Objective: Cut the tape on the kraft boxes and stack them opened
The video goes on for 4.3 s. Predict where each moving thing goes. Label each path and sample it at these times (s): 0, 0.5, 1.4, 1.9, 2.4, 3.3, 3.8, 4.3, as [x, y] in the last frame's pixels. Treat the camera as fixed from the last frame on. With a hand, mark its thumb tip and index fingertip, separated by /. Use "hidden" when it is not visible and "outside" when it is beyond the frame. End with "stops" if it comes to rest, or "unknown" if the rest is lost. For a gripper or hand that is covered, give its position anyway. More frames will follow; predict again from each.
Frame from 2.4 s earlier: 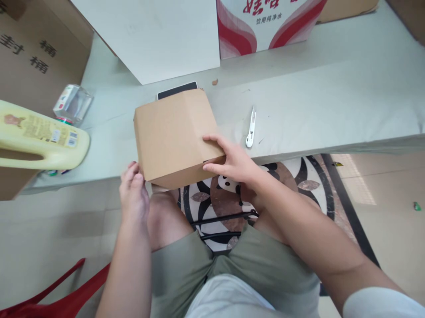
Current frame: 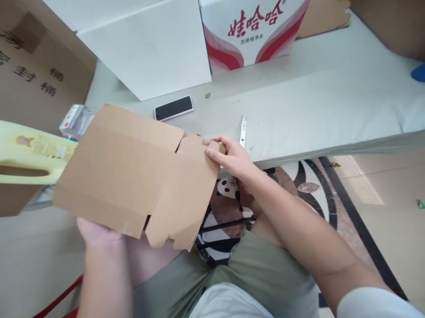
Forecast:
kraft cardboard box: [136, 177] [164, 134] [221, 117] [422, 47] [313, 12] stops
left hand: [76, 187]/[99, 178] [122, 147]/[130, 142] [119, 132]/[139, 135] [122, 133]/[138, 136] [133, 130]/[141, 134] [119, 144]/[123, 147] [117, 145]/[120, 150] [94, 153]/[97, 155]
right hand: [204, 151]/[206, 145] [209, 136]/[212, 137] [242, 150]/[250, 156] [385, 98]/[410, 93] unknown

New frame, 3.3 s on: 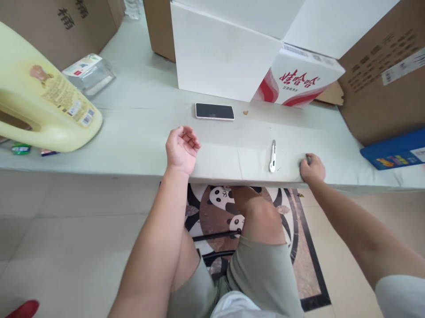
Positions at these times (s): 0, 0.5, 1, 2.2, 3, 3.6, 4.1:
kraft cardboard box: [160, 30] [160, 30] [160, 30] hidden [250, 167] [243, 147] [240, 142]
left hand: [182, 126]/[189, 131] [182, 126]/[184, 133] [157, 126]/[159, 129] [145, 125]/[152, 143] [155, 120]/[171, 118] [206, 132]/[214, 134] [207, 136]/[205, 111]

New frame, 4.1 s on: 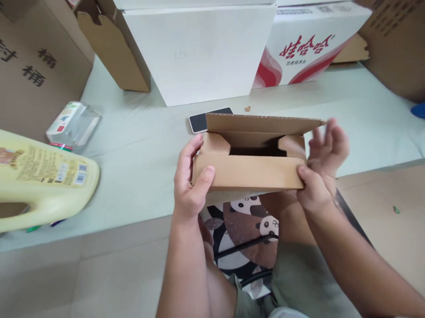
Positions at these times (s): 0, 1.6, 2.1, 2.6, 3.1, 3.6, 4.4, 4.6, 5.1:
kraft cardboard box: [256, 157] [273, 167] [269, 174] [257, 174] [262, 176] [260, 175] [270, 174] stops
white utility knife: [297, 154] [297, 154] [297, 154] [297, 154] [297, 154] [299, 167] [321, 176] [322, 174] [308, 174]
left hand: [213, 169]/[201, 138] [214, 157]/[235, 167] [235, 168]/[242, 167] [226, 165]/[229, 155] [245, 179]/[257, 168] [241, 179]/[251, 168] [257, 183]/[265, 168] stops

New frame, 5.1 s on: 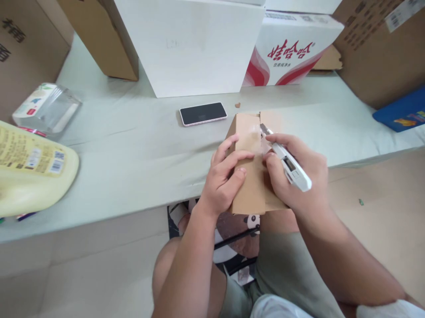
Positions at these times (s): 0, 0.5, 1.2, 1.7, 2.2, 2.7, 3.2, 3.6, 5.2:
kraft cardboard box: [254, 163] [253, 164] [252, 166] [255, 163] [254, 157] [244, 150] [242, 145] [240, 148] [257, 159]
white utility knife: [288, 160] [294, 167] [296, 179] [305, 175] [351, 158] [277, 152] hidden hidden hidden
left hand: [244, 168]/[253, 158] [244, 169]/[252, 160] [244, 170]/[253, 160] [244, 167]/[253, 158] [232, 161]/[241, 151] [217, 158]/[226, 146] [209, 148]/[208, 140] [202, 150]/[197, 139] [185, 130]/[201, 136]
right hand: [268, 155]/[263, 143] [274, 161]/[268, 159] [276, 166]/[271, 166] [278, 165]/[273, 164] [294, 161]/[311, 137] [264, 167]/[276, 143] [280, 178]/[270, 170] [266, 177]/[273, 165] [312, 173]/[300, 170]

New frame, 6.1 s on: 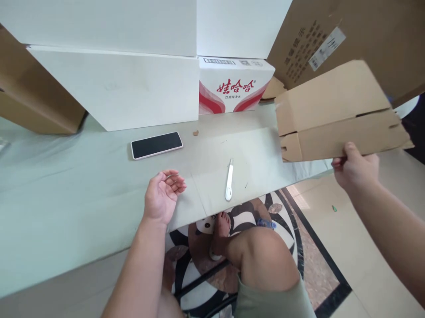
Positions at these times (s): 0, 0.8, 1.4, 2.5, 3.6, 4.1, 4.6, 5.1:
kraft cardboard box: [339, 115] [271, 85] [271, 85] hidden hidden hidden hidden hidden
kraft cardboard box: [37, 93] [37, 93] [37, 93] outside [59, 250] [121, 222] [129, 216] [131, 217]
left hand: [164, 171]/[174, 174] [150, 175]/[163, 179] [54, 207]/[87, 206] outside/[12, 240] unknown
right hand: [340, 141]/[351, 143] [262, 158]/[261, 153] unknown

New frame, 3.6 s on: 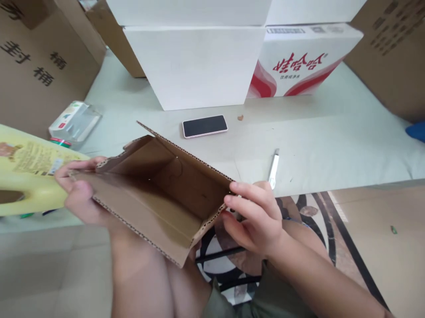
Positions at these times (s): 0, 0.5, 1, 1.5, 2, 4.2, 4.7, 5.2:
kraft cardboard box: [159, 194] [185, 184] [194, 179] [195, 180] [198, 181] [241, 164] [238, 169] [237, 169]
right hand: [229, 209]/[215, 208] [247, 190]/[255, 174] [248, 202]/[234, 193] [243, 199]/[233, 194] [243, 199]/[234, 196] [273, 183]/[259, 169] [280, 170]/[273, 158] [275, 172]/[269, 161]

